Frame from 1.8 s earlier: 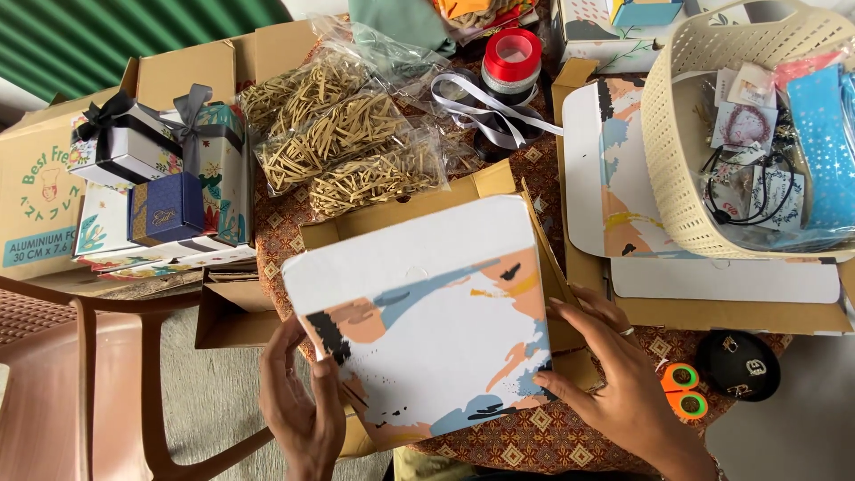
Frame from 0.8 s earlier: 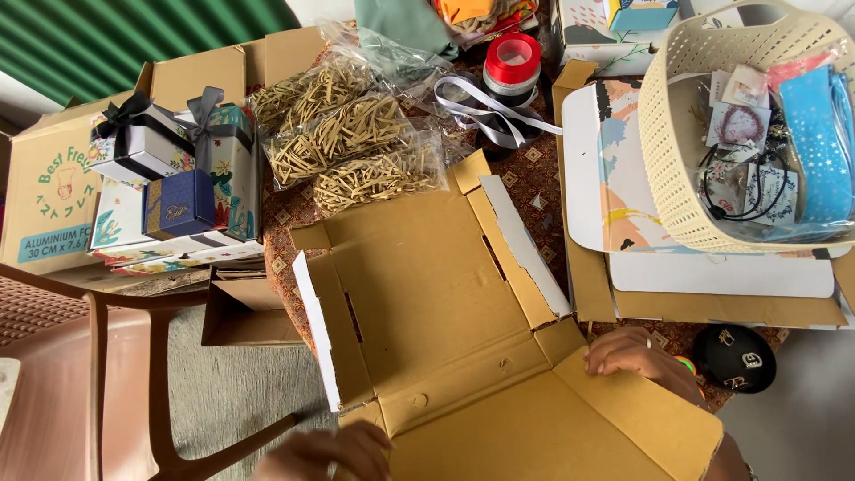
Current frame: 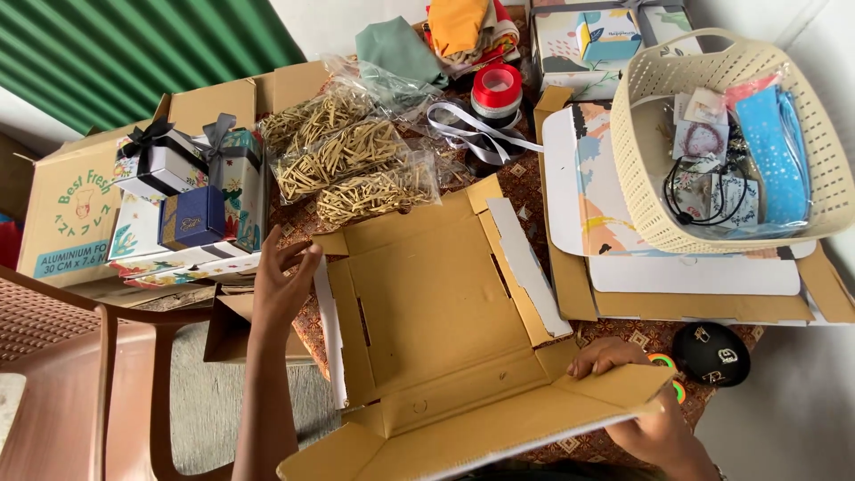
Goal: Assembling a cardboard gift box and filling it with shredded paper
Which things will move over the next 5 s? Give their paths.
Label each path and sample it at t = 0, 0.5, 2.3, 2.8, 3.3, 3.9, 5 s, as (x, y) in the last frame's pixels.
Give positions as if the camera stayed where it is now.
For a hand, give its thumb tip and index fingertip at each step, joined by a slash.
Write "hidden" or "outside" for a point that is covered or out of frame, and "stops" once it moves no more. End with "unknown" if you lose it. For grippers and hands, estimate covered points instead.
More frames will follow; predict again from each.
patterned cardboard gift box: (457, 350) (451, 334) (444, 345) (481, 331) (500, 295) (507, 293) (436, 258)
left hand: (318, 247)/(275, 225) (326, 280)/(331, 251) unknown
right hand: (596, 388)/(600, 377) (591, 392)/(611, 344) (490, 177)/(471, 184) (410, 150)/(383, 181) (469, 150)/(421, 189) (516, 193)/(480, 205) (578, 188)/(547, 165)

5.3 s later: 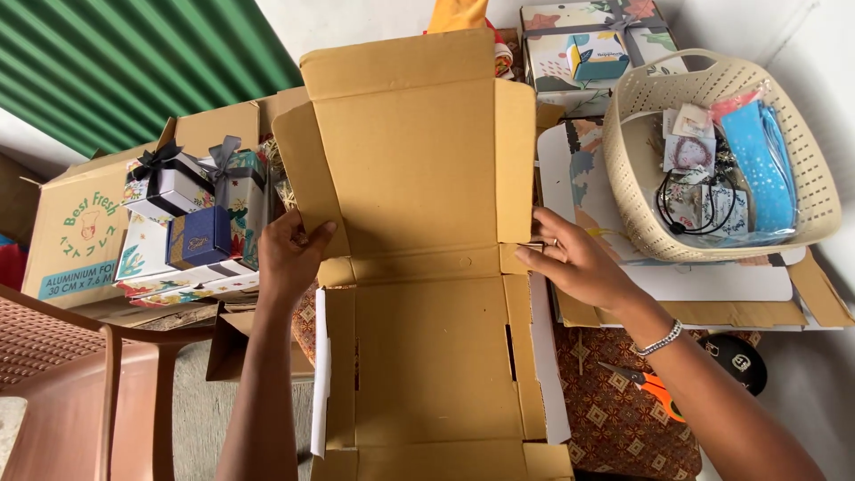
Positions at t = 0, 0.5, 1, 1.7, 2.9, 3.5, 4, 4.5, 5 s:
left hand: (335, 222)/(326, 227) (334, 223)/(329, 226) (334, 252)/(308, 230) (360, 321)/(302, 270) (354, 321)/(345, 266) (363, 302)/(353, 265) (356, 297)/(357, 295) (374, 306)/(369, 295) (377, 307)/(372, 292)
right hand: (512, 257)/(529, 210) (507, 257)/(515, 196) (523, 247)/(522, 211) (525, 261)/(525, 229) (527, 270)/(518, 221) (530, 265)/(507, 252) (530, 271)/(517, 280) (522, 264)/(514, 279) (540, 248)/(521, 264)

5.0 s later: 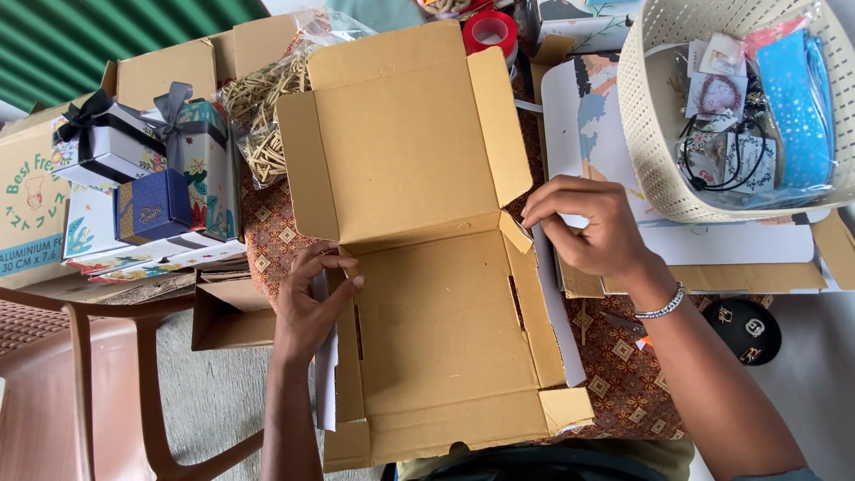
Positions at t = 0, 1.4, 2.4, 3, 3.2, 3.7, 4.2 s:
left hand: (361, 279)/(354, 262) (341, 271)/(343, 254) (339, 436)/(304, 437) outside/(345, 477) (374, 469)/(357, 456) (359, 432)/(319, 368) (354, 407)/(335, 353)
right hand: (544, 211)/(523, 231) (595, 406)/(563, 396) (570, 416)/(535, 386) (564, 413)/(527, 381) (566, 420)/(527, 377) (559, 389)/(526, 347) (556, 364)/(565, 305)

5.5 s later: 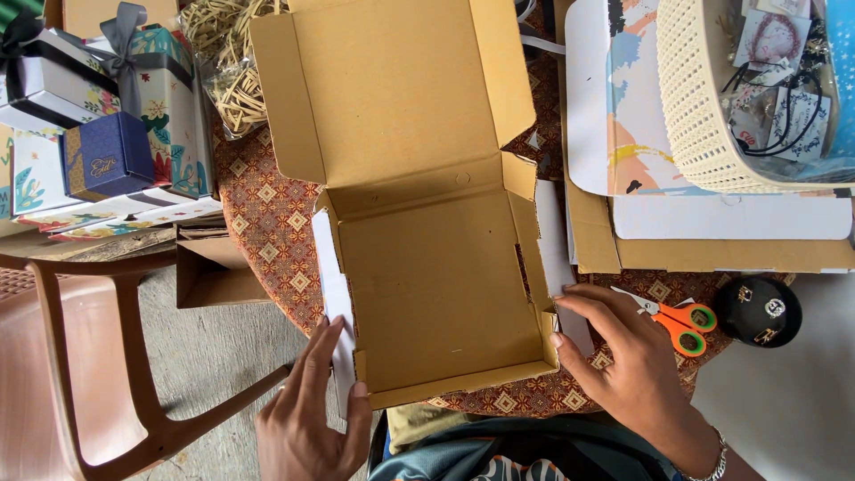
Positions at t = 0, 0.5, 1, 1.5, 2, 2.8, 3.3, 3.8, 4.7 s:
left hand: (356, 383)/(338, 323) (426, 380)/(366, 307) (481, 390)/(461, 306) (545, 418)/(572, 334) (528, 407)/(562, 324) (525, 392)/(559, 329) (532, 390)/(556, 329) (529, 390)/(555, 330) (526, 388)/(549, 331)
right hand: (561, 334)/(560, 298) (562, 335)/(558, 297) (555, 333)/(557, 297) (565, 336)/(563, 303) (581, 316)/(571, 289) (530, 213)/(527, 165) (538, 196)/(531, 176) (447, 214)/(435, 178) (369, 195)/(322, 200)

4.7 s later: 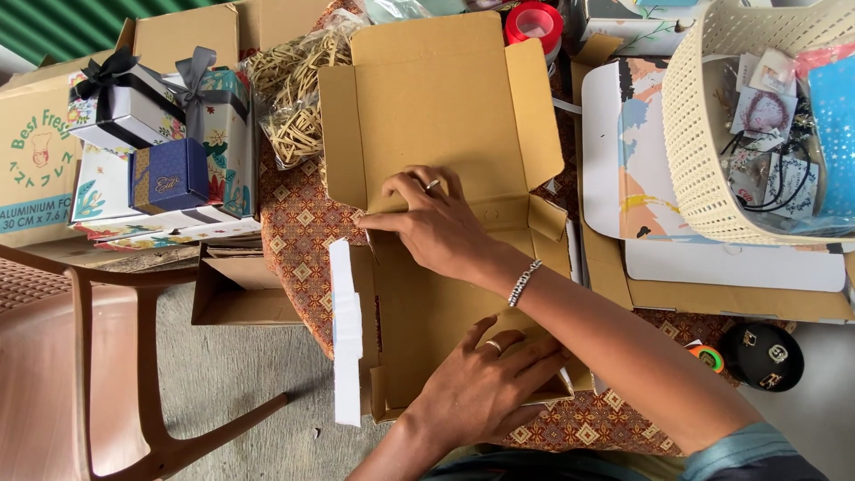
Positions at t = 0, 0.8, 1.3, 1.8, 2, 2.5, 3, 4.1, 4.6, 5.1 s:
left hand: (543, 411)/(567, 355) (558, 397)/(573, 364) (513, 388)/(526, 374) (392, 372)/(322, 315) (387, 374)/(341, 317) (415, 352)/(372, 290) (416, 335)/(389, 283) stops
right hand: (404, 221)/(363, 223) (375, 249)/(367, 234) (373, 255)/(370, 242) (378, 253)/(375, 246) (389, 241)/(381, 249) (426, 247)/(396, 248) (432, 238)/(392, 239) (554, 217)/(556, 214) (567, 272)/(540, 218) (544, 233)/(556, 226)

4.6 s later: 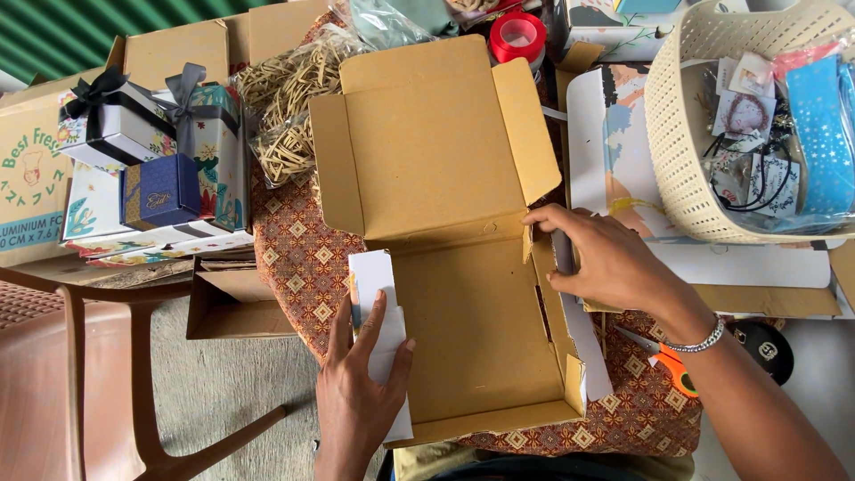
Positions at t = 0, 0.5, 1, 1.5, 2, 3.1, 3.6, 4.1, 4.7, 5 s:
patterned cardboard gift box: (448, 243) (450, 245) (450, 242) (450, 243) (450, 240) (447, 239) (442, 232) (432, 329) (449, 326) (445, 326)
left hand: (408, 344)/(383, 294) (408, 344)/(383, 294) (409, 345)/(383, 296) (402, 345)/(394, 306) (379, 335)/(376, 282) (361, 323)/(346, 290) (360, 312)/(327, 272) (354, 312)/(339, 286) (360, 310)/(349, 300) (367, 310)/(356, 307)
right hand: (558, 278)/(529, 225) (533, 240)/(545, 233) (535, 252)/(534, 220) (533, 255)/(538, 228) (533, 255)/(543, 236) (532, 251)/(536, 234) (533, 256)/(530, 235) (529, 260)/(521, 228) (533, 253)/(515, 223) (530, 265)/(524, 231)

